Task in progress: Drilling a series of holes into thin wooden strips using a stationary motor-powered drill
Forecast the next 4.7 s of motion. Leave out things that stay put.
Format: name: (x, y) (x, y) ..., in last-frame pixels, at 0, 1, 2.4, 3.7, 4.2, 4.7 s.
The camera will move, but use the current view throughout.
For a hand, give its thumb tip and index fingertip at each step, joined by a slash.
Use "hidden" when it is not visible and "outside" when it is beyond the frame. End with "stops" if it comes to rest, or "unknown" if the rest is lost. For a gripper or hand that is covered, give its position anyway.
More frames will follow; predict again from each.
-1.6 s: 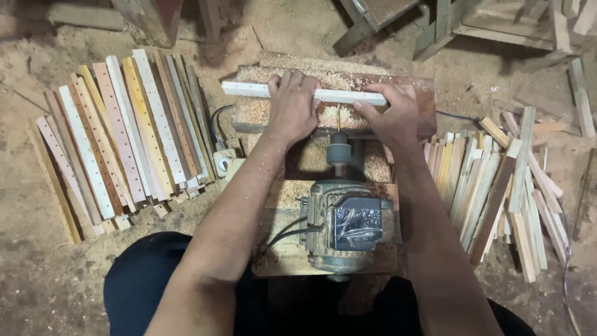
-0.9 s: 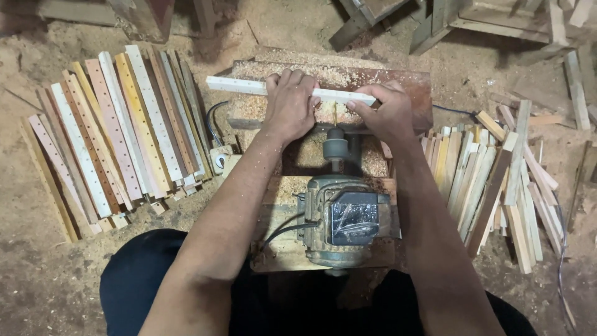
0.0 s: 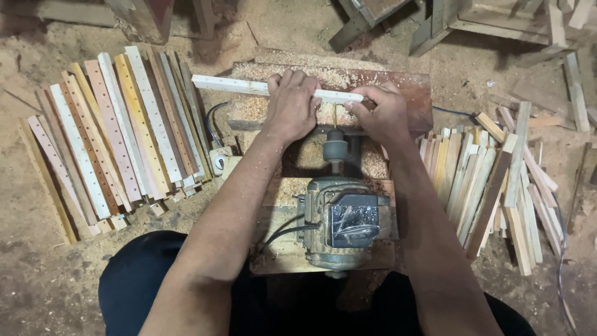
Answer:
white wooden strip: (278, 90) (264, 89) (96, 95) (133, 123) stops
left hand: (320, 102)/(317, 97) (319, 101)/(315, 96) (113, 117)/(109, 104) (367, 118)/(364, 112) (477, 198)/(461, 189) (455, 215)/(441, 205)
right hand: (350, 105)/(353, 96) (347, 105)/(349, 96) (129, 166)/(133, 147) (371, 128)/(369, 107) (438, 190)/(437, 197) (440, 194)/(438, 198)

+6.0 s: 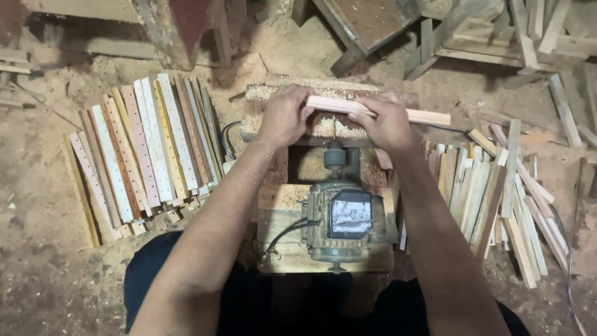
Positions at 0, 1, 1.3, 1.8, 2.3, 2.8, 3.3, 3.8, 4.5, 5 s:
pinkish-tan wooden strip: (378, 110) (392, 114) (392, 113) (393, 117) (385, 114) (384, 116) (372, 112) (370, 112) (358, 111) (359, 113)
left hand: (313, 110)/(312, 100) (325, 115)/(324, 106) (325, 115)/(325, 107) (320, 116)/(326, 110) (324, 115)/(321, 106) (323, 117)/(320, 112) (319, 115)/(316, 106) (319, 117)/(315, 110) stops
right hand: (354, 116)/(355, 100) (356, 121)/(363, 106) (356, 120)/(363, 107) (357, 121)/(367, 109) (344, 118)/(351, 104) (343, 119)/(349, 107) (354, 120)/(363, 106) stops

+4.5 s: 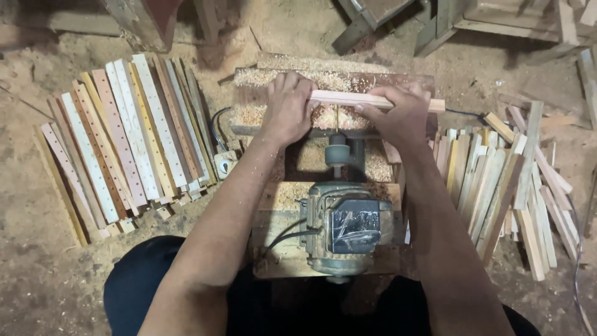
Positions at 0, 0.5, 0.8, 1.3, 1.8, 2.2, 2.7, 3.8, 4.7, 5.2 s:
pinkish-tan wooden strip: (364, 100) (365, 103) (351, 98) (352, 100) (339, 97) (336, 99) (330, 97) (314, 94) (308, 98) (296, 94)

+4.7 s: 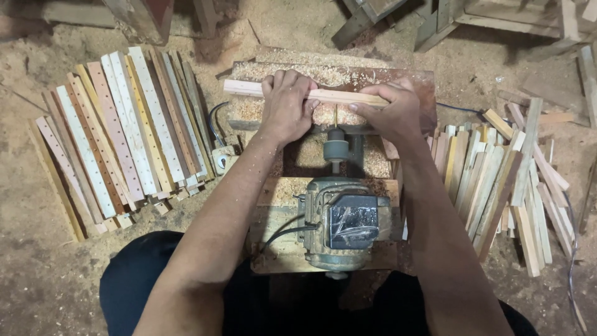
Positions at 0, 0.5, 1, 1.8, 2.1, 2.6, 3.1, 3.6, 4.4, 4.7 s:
pinkish-tan wooden strip: (307, 94) (295, 91) (292, 91) (279, 91) (277, 90) (267, 89) (266, 92) (291, 88) (403, 99) (405, 99)
left hand: (319, 104)/(313, 94) (320, 101)/(314, 91) (317, 103)/(312, 93) (320, 102)/(315, 92) (317, 99)/(313, 90) (321, 102)/(317, 90) (320, 104)/(315, 93) (301, 100)/(295, 81) (324, 101)/(324, 93) (325, 101)/(325, 93)
right hand: (354, 109)/(363, 92) (351, 104)/(359, 89) (352, 108)/(362, 92) (349, 107)/(355, 93) (352, 105)/(359, 87) (348, 104)/(349, 88) (347, 106)/(348, 92) (369, 102)/(368, 93) (353, 106)/(365, 92) (356, 106)/(367, 95)

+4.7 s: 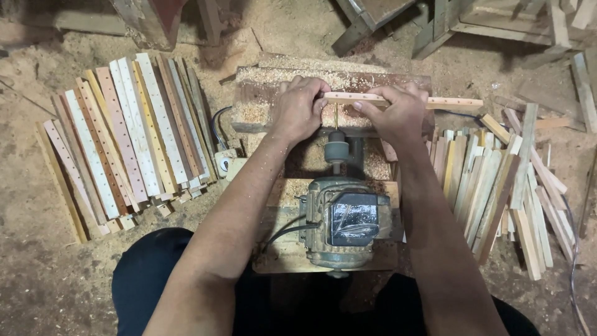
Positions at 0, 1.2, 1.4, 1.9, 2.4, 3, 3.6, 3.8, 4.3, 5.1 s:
pinkish-tan wooden strip: (404, 100) (395, 102) (395, 103) (385, 96) (380, 101) (371, 97) (367, 99) (365, 101) (352, 98) (342, 95)
left hand: (326, 103)/(326, 95) (325, 103)/(320, 98) (326, 103)/(319, 99) (318, 101)/(314, 95) (321, 104)/(314, 98) (327, 103)/(322, 95) (325, 102)/(317, 98) (324, 106)/(315, 101) (325, 103)/(318, 96) (319, 101)/(310, 96)
right hand: (356, 107)/(367, 97) (342, 107)/(354, 98) (343, 108)/(354, 101) (357, 110)/(370, 98) (354, 107)/(365, 96) (345, 106)/(356, 95) (343, 108)/(351, 97) (344, 111)/(352, 99) (352, 108)/(362, 95) (361, 104)/(374, 89)

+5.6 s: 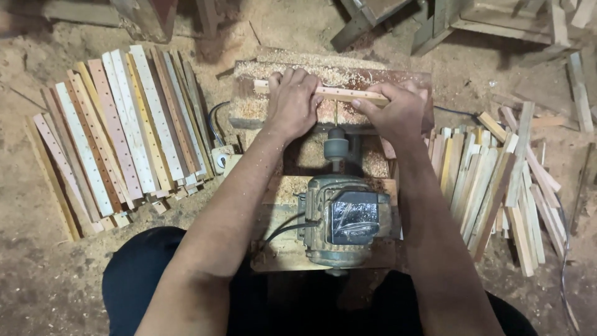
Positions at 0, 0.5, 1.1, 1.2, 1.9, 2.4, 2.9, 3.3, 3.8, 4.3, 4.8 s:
pinkish-tan wooden strip: (336, 92) (329, 91) (321, 92) (320, 93) (306, 89) (302, 89) (294, 89) (292, 89) (281, 87) (276, 88) (267, 87)
right hand: (353, 105)/(365, 94) (359, 105)/(370, 89) (356, 103)/(365, 91) (356, 105)/(366, 92) (354, 103)/(360, 92) (349, 104)/(359, 86) (353, 105)/(359, 93) (353, 103)/(358, 88) (348, 105)/(353, 94) (351, 104)/(355, 89) (346, 103)/(348, 92)

